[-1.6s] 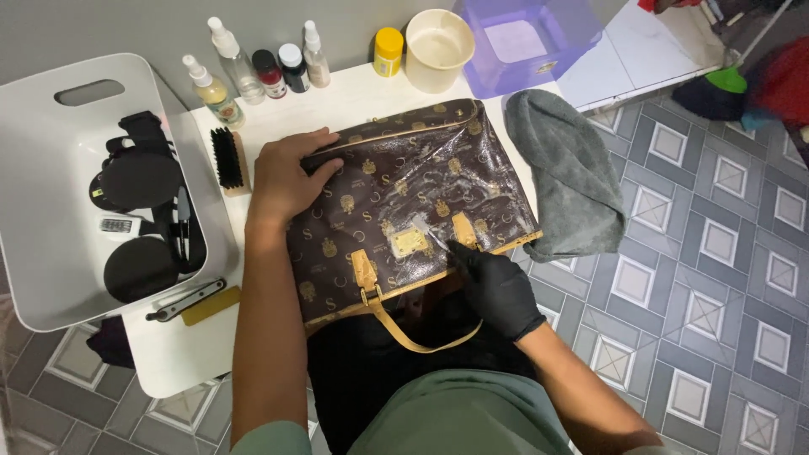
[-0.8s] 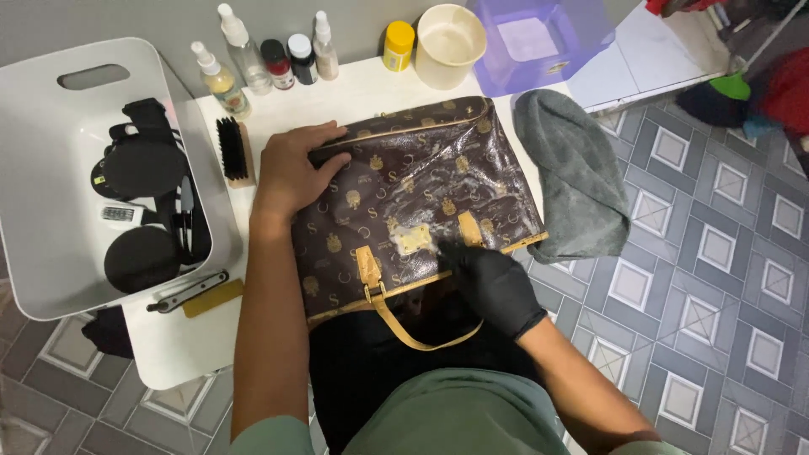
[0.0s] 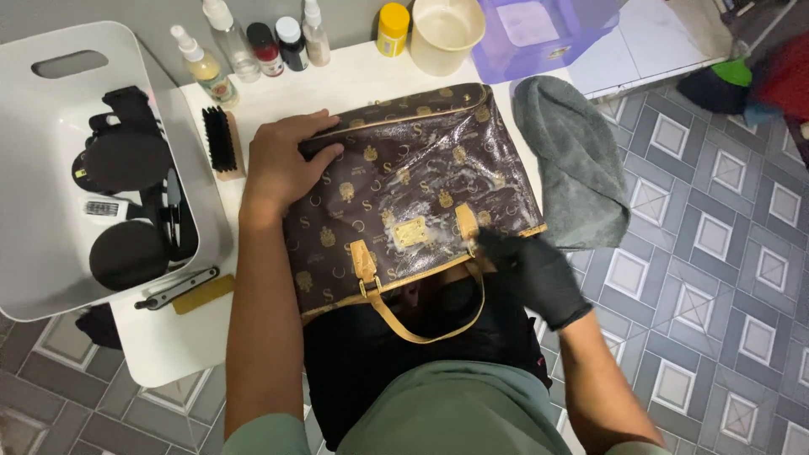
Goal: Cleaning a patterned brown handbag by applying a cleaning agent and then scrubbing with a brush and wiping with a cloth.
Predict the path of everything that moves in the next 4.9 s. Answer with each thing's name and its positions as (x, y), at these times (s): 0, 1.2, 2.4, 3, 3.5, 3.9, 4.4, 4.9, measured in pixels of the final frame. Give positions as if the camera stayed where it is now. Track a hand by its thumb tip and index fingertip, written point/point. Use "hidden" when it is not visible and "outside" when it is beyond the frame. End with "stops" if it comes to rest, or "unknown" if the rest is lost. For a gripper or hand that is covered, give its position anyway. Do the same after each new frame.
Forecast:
small white toothbrush: (473, 245) (500, 239) (496, 255) (490, 245) (476, 229) (493, 217) (483, 203) (461, 17)
right hand: (484, 259)/(482, 251) (524, 258)/(515, 243) (519, 282)/(510, 266) (510, 267)/(505, 250) (503, 255)/(496, 237) (519, 242)/(511, 227) (504, 227)/(501, 213) (476, 32)/(480, 37)

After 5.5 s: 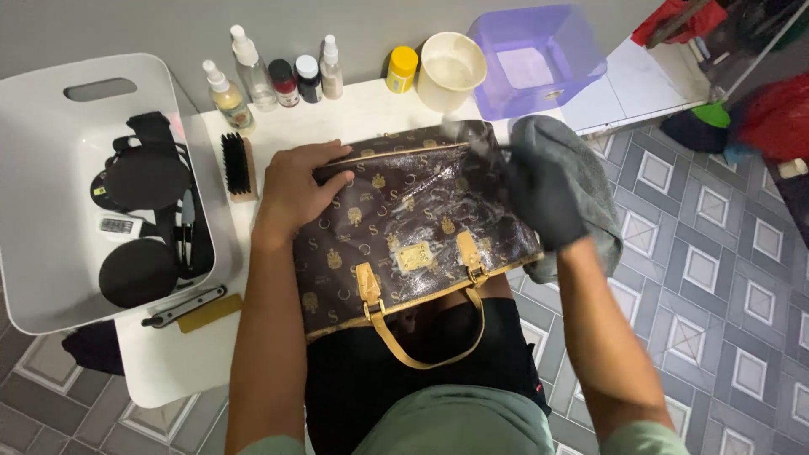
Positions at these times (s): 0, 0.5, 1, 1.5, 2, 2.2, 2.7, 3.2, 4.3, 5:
small white toothbrush: (478, 140) (496, 249) (497, 264) (432, 316) (445, 263) (437, 251) (404, 212) (422, 160) (473, 149) (508, 172)
right hand: (507, 165)/(500, 158) (521, 275)/(510, 258) (509, 274)/(498, 261) (461, 351)/(438, 316) (461, 298)/(452, 258) (458, 291)/(448, 261) (426, 232)/(410, 207) (459, 181)/(442, 162) (486, 182)/(484, 166) (512, 188)/(518, 176)

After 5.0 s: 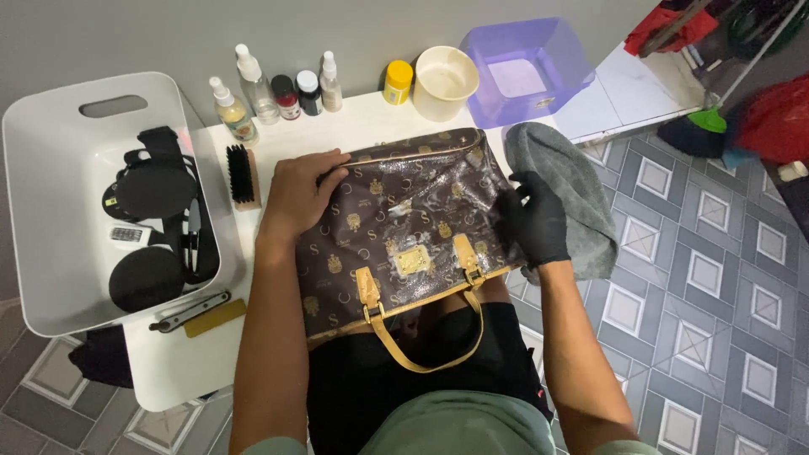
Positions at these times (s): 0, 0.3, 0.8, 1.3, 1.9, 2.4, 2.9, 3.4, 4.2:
small white toothbrush: (502, 178) (498, 175) (502, 173) (484, 187) (427, 211) (429, 230) (434, 242) (444, 248) (463, 269)
right hand: (506, 193)/(511, 181) (516, 194)/(515, 186) (507, 192)/(509, 181) (485, 208)/(483, 195) (438, 237)/(441, 230) (447, 265)/(451, 260) (456, 287)/(457, 279) (465, 291)/(458, 252) (485, 300)/(482, 288)

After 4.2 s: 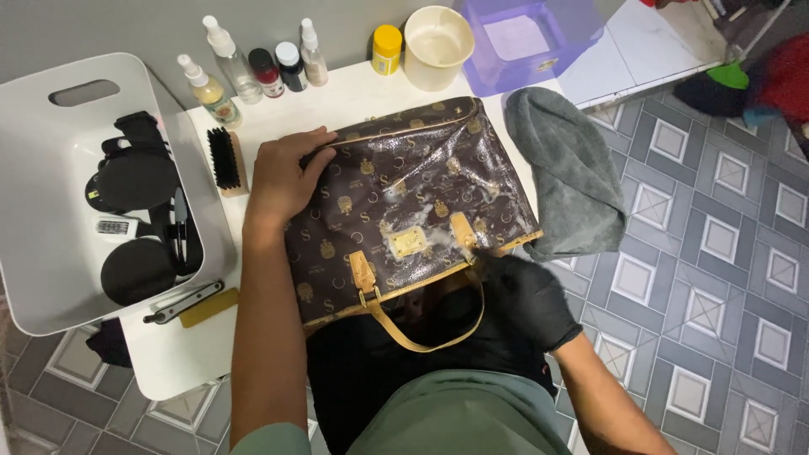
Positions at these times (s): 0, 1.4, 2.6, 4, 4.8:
small white toothbrush: (460, 250) (491, 258) (520, 258) (470, 257) (453, 53)
right hand: (483, 282)/(480, 269) (516, 283)/(507, 273) (534, 288)/(528, 266) (480, 291)/(477, 278) (474, 65)/(470, 48)

